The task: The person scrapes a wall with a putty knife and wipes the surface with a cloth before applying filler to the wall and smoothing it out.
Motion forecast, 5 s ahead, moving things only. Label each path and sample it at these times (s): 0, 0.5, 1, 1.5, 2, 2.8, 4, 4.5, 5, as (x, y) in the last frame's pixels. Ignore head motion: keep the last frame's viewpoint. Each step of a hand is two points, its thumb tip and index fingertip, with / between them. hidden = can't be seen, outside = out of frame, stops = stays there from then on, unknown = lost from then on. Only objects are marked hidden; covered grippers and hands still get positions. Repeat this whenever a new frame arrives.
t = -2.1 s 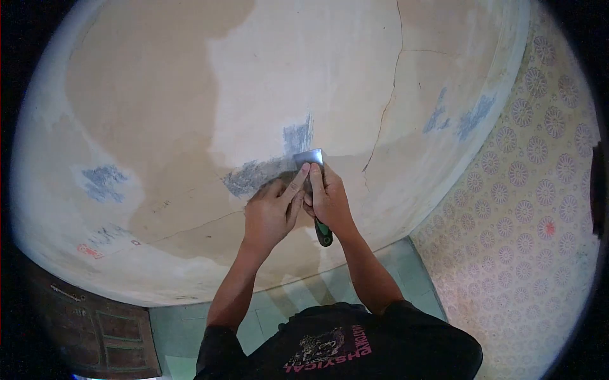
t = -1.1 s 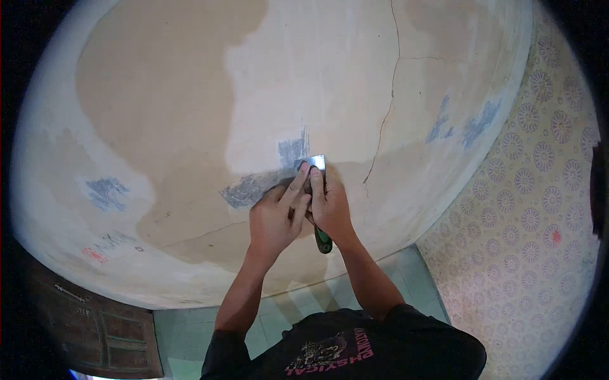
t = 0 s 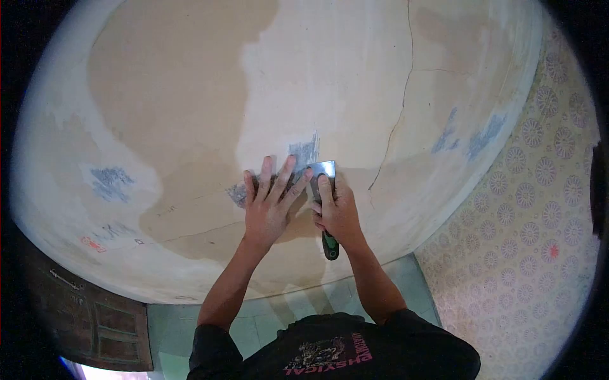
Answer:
putty knife with green and black handle: (326, 207) (321, 208) (325, 211) (326, 211) (331, 197) (335, 189) (348, 233) (307, 290) (271, 251)
right hand: (323, 178)/(316, 190) (319, 179)/(312, 191) (322, 180)/(316, 190) (315, 189)/(319, 186) (331, 161)/(322, 168) (336, 153)/(325, 161) (352, 200)/(343, 209) (302, 280)/(299, 283) (270, 248)/(268, 250)

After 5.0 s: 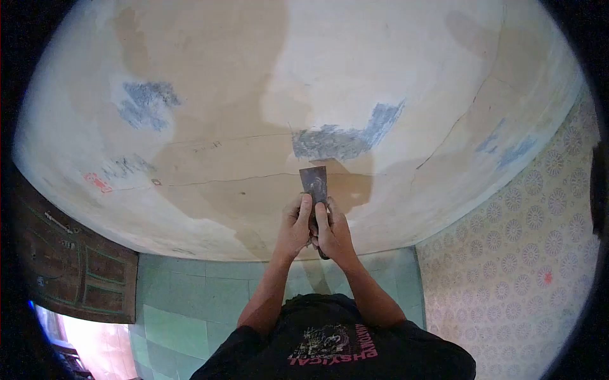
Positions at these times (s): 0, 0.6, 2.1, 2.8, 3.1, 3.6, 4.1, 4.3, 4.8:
putty knife with green and black handle: (318, 210) (306, 196) (304, 208) (309, 196) (309, 191) (316, 181) (306, 187) (305, 204) (301, 173)
left hand: (308, 198)/(317, 209) (295, 172)/(301, 181) (298, 196)/(298, 206) (301, 181)/(310, 193) (302, 175)/(306, 185) (305, 168)/(315, 184) (297, 175)/(305, 187) (299, 190)/(305, 200) (294, 161)/(299, 169)
right hand: (318, 207)/(314, 209) (306, 184)/(302, 194) (306, 210)/(298, 218) (313, 195)/(308, 196) (309, 190)/(304, 192) (319, 183)/(316, 188) (304, 191)/(304, 191) (305, 198)/(304, 200) (300, 170)/(299, 178)

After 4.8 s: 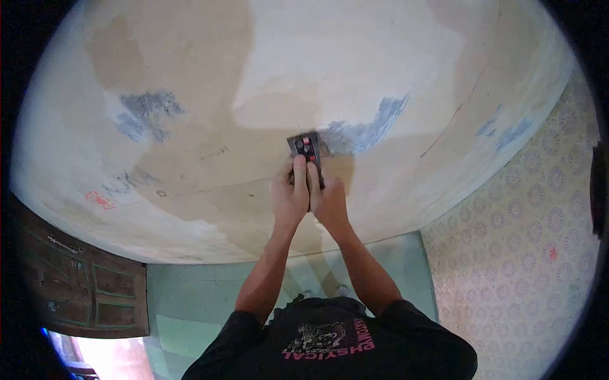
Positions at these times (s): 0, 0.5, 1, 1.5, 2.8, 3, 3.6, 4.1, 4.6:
putty knife with green and black handle: (310, 171) (312, 194) (312, 194) (309, 181) (309, 216) (315, 239) (321, 227) (318, 200) (313, 201)
left hand: (303, 160)/(308, 167) (302, 173)/(308, 182) (302, 172)/(308, 182) (298, 156)/(304, 165) (300, 191)/(304, 205) (307, 220)/(308, 228) (310, 208)/(318, 216) (308, 175)/(313, 184) (304, 175)/(306, 180)
right hand: (309, 168)/(308, 175) (311, 182)/(306, 193) (310, 183)/(309, 193) (310, 169)/(304, 183) (306, 202)/(302, 215) (314, 223)/(307, 233) (320, 207)/(314, 213) (314, 175)/(313, 185) (312, 175)/(309, 190)

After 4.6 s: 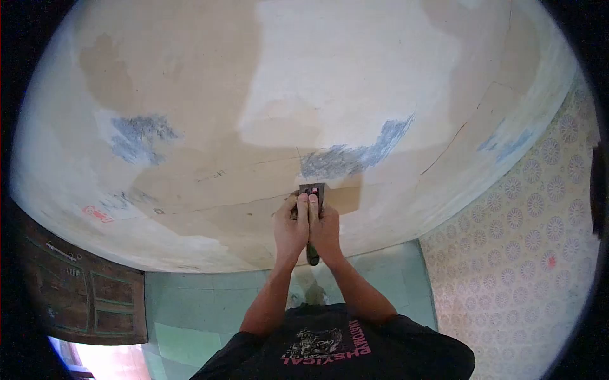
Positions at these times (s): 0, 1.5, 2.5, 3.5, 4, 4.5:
putty knife with green and black handle: (312, 222) (308, 207) (317, 260) (356, 212) (356, 215) (347, 217)
left hand: (304, 196)/(305, 201) (296, 180)/(300, 188) (308, 240)/(312, 244) (346, 198)/(351, 203) (344, 203)/(348, 217) (341, 198)/(341, 205)
right hand: (311, 196)/(308, 210) (307, 182)/(302, 193) (317, 246)/(310, 251) (355, 193)/(351, 199) (357, 195)/(350, 198) (350, 194)/(338, 204)

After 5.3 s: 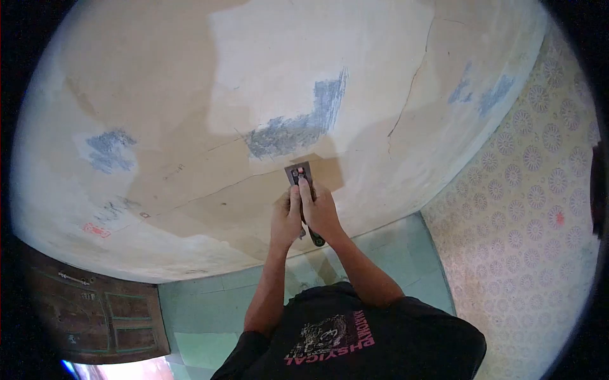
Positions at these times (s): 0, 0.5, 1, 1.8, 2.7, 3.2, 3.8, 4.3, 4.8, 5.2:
putty knife with green and black handle: (307, 203) (305, 196) (304, 184) (266, 208) (281, 201) (269, 205) (265, 205) (261, 205) (256, 198) (268, 199)
left hand: (295, 188)/(302, 196) (291, 186)/(305, 198) (293, 175)/(306, 188) (262, 184)/(261, 190) (264, 185)/(271, 195) (258, 186)/(261, 192) (251, 187)/(258, 196) (244, 188)/(254, 198) (240, 176)/(248, 184) (251, 195)/(259, 200)
right hand: (302, 180)/(302, 192) (296, 181)/(301, 189) (295, 172)/(303, 178) (285, 172)/(263, 184) (269, 181)/(276, 189) (266, 179)/(263, 193) (258, 182)/(258, 196) (252, 186)/(256, 191) (250, 177)/(251, 183) (261, 180)/(264, 188)

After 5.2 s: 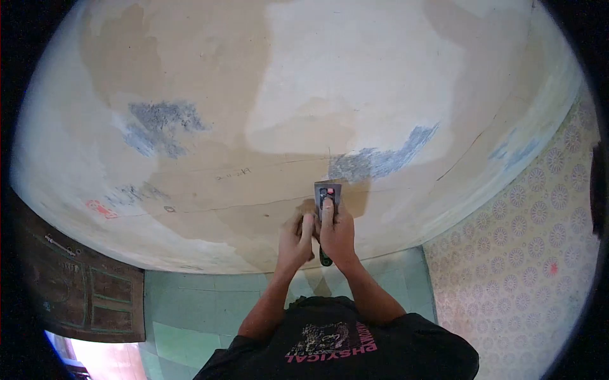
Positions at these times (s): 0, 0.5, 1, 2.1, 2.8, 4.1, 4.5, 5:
putty knife with green and black handle: (326, 221) (328, 221) (328, 222) (327, 218) (332, 233) (284, 253) (284, 254) (291, 238)
left hand: (310, 214)/(313, 220) (324, 242)/(325, 253) (323, 240)/(322, 254) (322, 235)/(322, 251) (328, 249)/(329, 259) (275, 240)/(283, 247) (277, 236)/(280, 243) (284, 221)/(285, 228)
right hand: (327, 202)/(322, 209) (326, 197)/(321, 209) (325, 194)/(324, 211) (327, 188)/(322, 206) (332, 210)/(326, 224) (283, 250)/(278, 252) (281, 246)/(278, 252) (292, 223)/(288, 233)

